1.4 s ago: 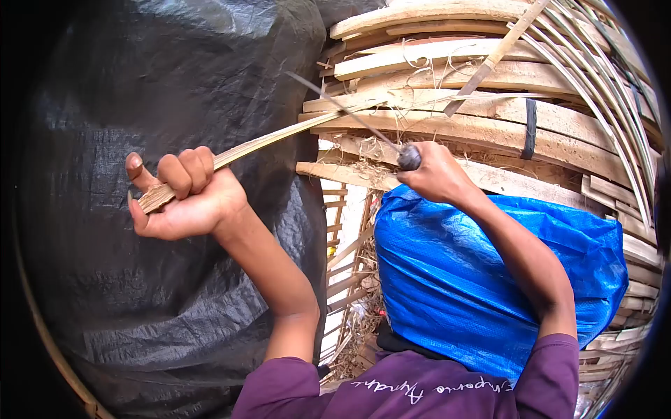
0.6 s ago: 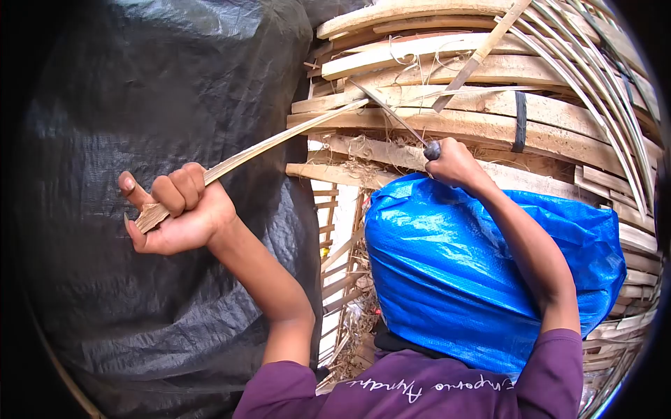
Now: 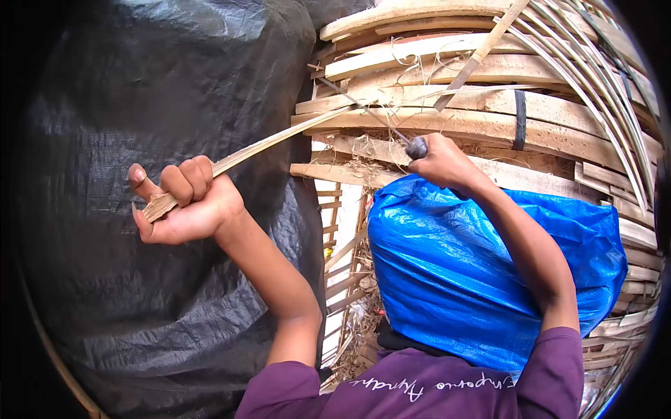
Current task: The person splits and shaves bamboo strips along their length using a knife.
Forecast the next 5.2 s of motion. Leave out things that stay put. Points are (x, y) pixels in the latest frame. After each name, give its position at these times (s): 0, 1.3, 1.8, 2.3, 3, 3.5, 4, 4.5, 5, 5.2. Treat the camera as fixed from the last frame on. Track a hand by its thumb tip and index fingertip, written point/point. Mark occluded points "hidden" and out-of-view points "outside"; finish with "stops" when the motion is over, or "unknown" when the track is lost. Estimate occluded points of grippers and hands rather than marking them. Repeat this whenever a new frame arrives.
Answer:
long knife with dark handle: (377, 118) (395, 115) (338, 90) (539, 72) (567, 139) (569, 143) (570, 156) (561, 152) (564, 158) (565, 160)
pale bamboo strip: (268, 141) (249, 157) (238, 151) (284, 123) (277, 95) (264, 135) (274, 169) (276, 150) (269, 121) (276, 122)
left hand: (130, 212)/(141, 166) (137, 222)/(149, 188) (132, 220)/(150, 172) (313, 98)/(283, 94) (282, 118)/(261, 103) (270, 143)/(255, 127) (299, 153)/(292, 128) (303, 138)/(308, 126) (232, 118)/(243, 96) (207, 131)/(213, 87)
right hand: (416, 167)/(424, 166) (429, 159)/(434, 155) (394, 150)/(401, 128) (551, 199)/(562, 181) (561, 221)/(571, 218) (559, 220)/(570, 220) (559, 222)/(569, 221) (555, 223)/(566, 224) stops

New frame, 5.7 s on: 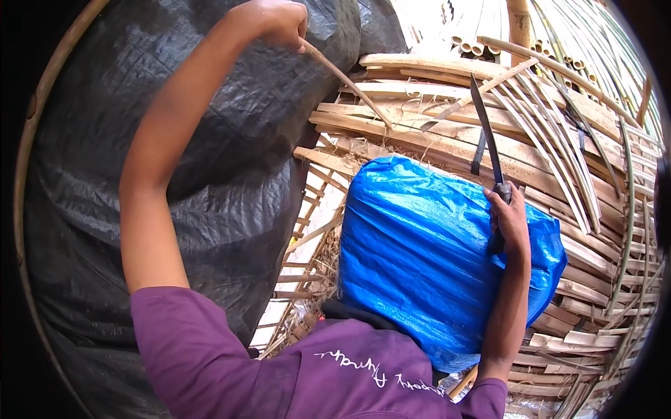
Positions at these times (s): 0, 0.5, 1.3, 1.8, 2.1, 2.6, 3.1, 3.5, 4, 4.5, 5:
long knife with dark handle: (490, 147) (489, 148) (398, 107) (354, 108) (358, 112) (380, 120) (386, 126) (391, 125) (400, 133) (409, 138) (391, 133)
pale bamboo strip: (342, 76) (339, 74) (318, 68) (306, 80) (313, 82) (322, 87) (319, 95) (311, 87) (314, 93) (313, 97) (309, 98)
left hand: (295, 49)/(293, 38) (295, 29)/(312, 15) (233, 17)/(262, 23) (216, 53)/(238, 70) (221, 50)/(238, 68) (229, 52)/(241, 74) (226, 61)/(234, 87) (225, 53)/(229, 77) (223, 60)/(227, 86) (219, 67)/(226, 93) (217, 73)/(227, 86)

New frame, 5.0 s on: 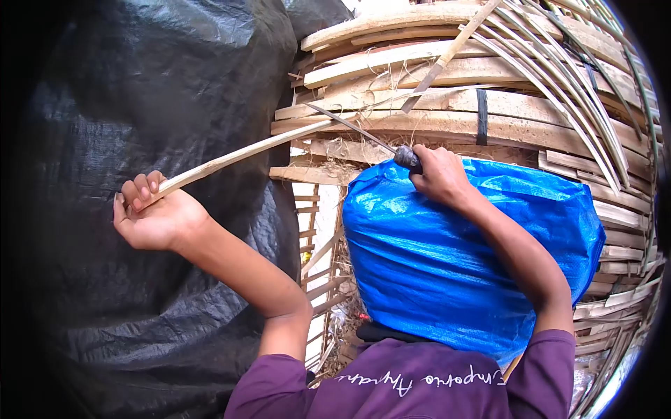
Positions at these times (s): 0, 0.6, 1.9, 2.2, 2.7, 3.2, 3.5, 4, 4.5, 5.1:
long knife with dark handle: (367, 135) (371, 135) (353, 128) (385, 129) (379, 127) (359, 121) (366, 129) (347, 124) (366, 124) (367, 119)
pale bamboo strip: (238, 155) (254, 159) (262, 156) (261, 156) (261, 159) (260, 160) (260, 159) stops
left hand: (115, 197)/(132, 210) (133, 202)/(153, 218) (135, 206)/(155, 220) (135, 206)/(154, 222) (142, 210)/(158, 229) (138, 213)/(158, 227) (138, 214)/(157, 228) (134, 199)/(152, 213) (136, 195)/(148, 214) (134, 201)/(153, 217)
right hand: (419, 172)/(420, 160) (421, 169)/(421, 161) (414, 167)/(412, 156) (429, 163)/(431, 154) (427, 161)/(428, 154) (412, 163)/(412, 153) (419, 162)/(418, 153) (411, 165)/(408, 155) (417, 166)/(415, 159) (419, 157)/(418, 147)

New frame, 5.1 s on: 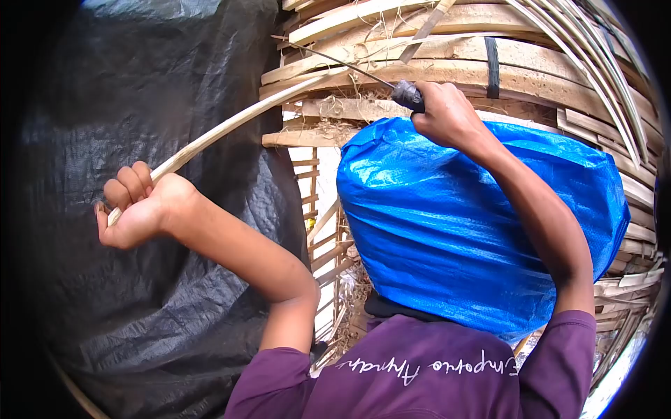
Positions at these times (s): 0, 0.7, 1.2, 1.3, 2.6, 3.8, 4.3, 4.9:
long knife with dark handle: (360, 70) (375, 81) (353, 63) (349, 60) (371, 83) (367, 77) (349, 54) (370, 83)
pale bamboo strip: (231, 124) (230, 125) (231, 129) (229, 129) (221, 134) (222, 135) (223, 133) (211, 111)
left hand: (100, 205)/(122, 218) (98, 208)/(123, 219) (104, 210)/(127, 220) (104, 211)/(128, 222) (99, 210)/(124, 219) (105, 213)/(129, 224) (109, 213)/(131, 222) (85, 175)/(102, 179)
right hand: (424, 110)/(422, 99) (426, 117)/(428, 109) (416, 107)/(411, 95) (412, 116)/(408, 102) (424, 121)/(422, 107) (416, 115)/(412, 101) (404, 98)/(395, 80) (422, 124)/(413, 108)

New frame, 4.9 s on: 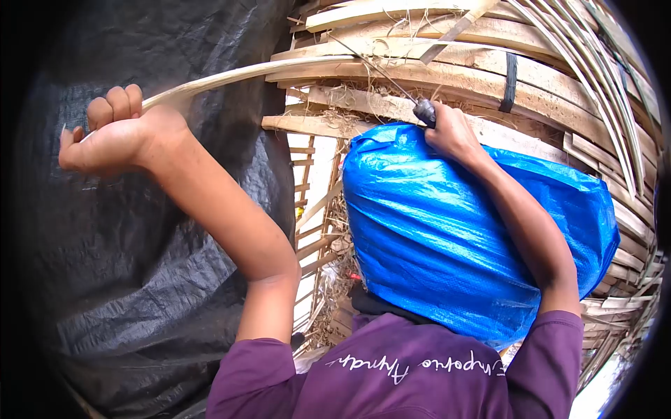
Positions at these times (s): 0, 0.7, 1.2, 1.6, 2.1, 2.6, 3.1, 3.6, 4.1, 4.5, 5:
long knife with dark handle: (388, 78) (384, 58) (388, 80) (381, 77) (389, 72) (395, 77) (395, 81) (394, 84) (394, 77) (390, 77) (380, 53)
pale bamboo strip: (229, 76) (224, 66) (222, 70) (220, 71) (223, 67) (229, 58) (230, 56) (232, 59) (233, 81) stops
left hand: (76, 131)/(93, 138) (88, 93)/(95, 110) (92, 91)/(96, 112) (92, 93)/(95, 116) (92, 80)/(89, 96) (95, 69)/(89, 89) (96, 65)/(84, 86) (96, 70)/(87, 91) (97, 113)/(92, 125) stops
right hand: (435, 127)/(427, 109) (420, 110)/(415, 94) (427, 124)/(425, 109) (430, 124)/(429, 113) (432, 118)/(431, 110) (434, 128)/(435, 123) (435, 122)/(438, 112) (436, 134)/(435, 120) (433, 120)/(432, 111) (431, 115)/(430, 101) (429, 113)/(426, 98)

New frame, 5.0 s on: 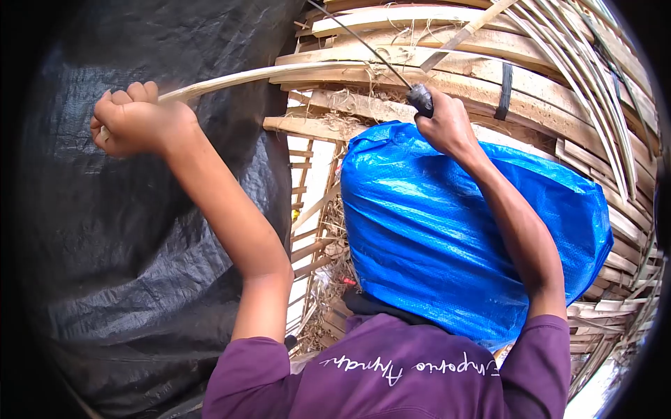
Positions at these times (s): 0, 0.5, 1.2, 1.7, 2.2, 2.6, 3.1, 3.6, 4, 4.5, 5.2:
long knife with dark handle: (383, 60) (396, 82) (381, 52) (371, 63) (383, 71) (391, 63) (389, 73) (384, 85) (386, 83) (389, 81) (386, 74)
pale bamboo strip: (245, 76) (244, 73) (242, 72) (241, 71) (241, 71) (241, 64) (240, 71) (239, 82) (241, 70) (247, 52) (245, 53)
left hand: (113, 93)/(107, 105) (113, 86)/(109, 102) (113, 83)/(110, 102) (114, 81)/(108, 100) (115, 79)/(109, 97) (114, 69)/(107, 84) (113, 83)/(109, 99) (112, 101)/(115, 123) (112, 78)/(115, 118) (121, 41)/(111, 64) (119, 45)/(111, 71)
right hand: (427, 117)/(425, 103) (428, 129)/(422, 114) (424, 116)/(419, 103) (417, 121)/(416, 108) (425, 126)/(421, 113) (423, 122)/(419, 108) (428, 127)/(424, 118) (426, 134)/(422, 120) (422, 131)/(423, 122) (425, 131)/(423, 120) (425, 127)/(422, 113)

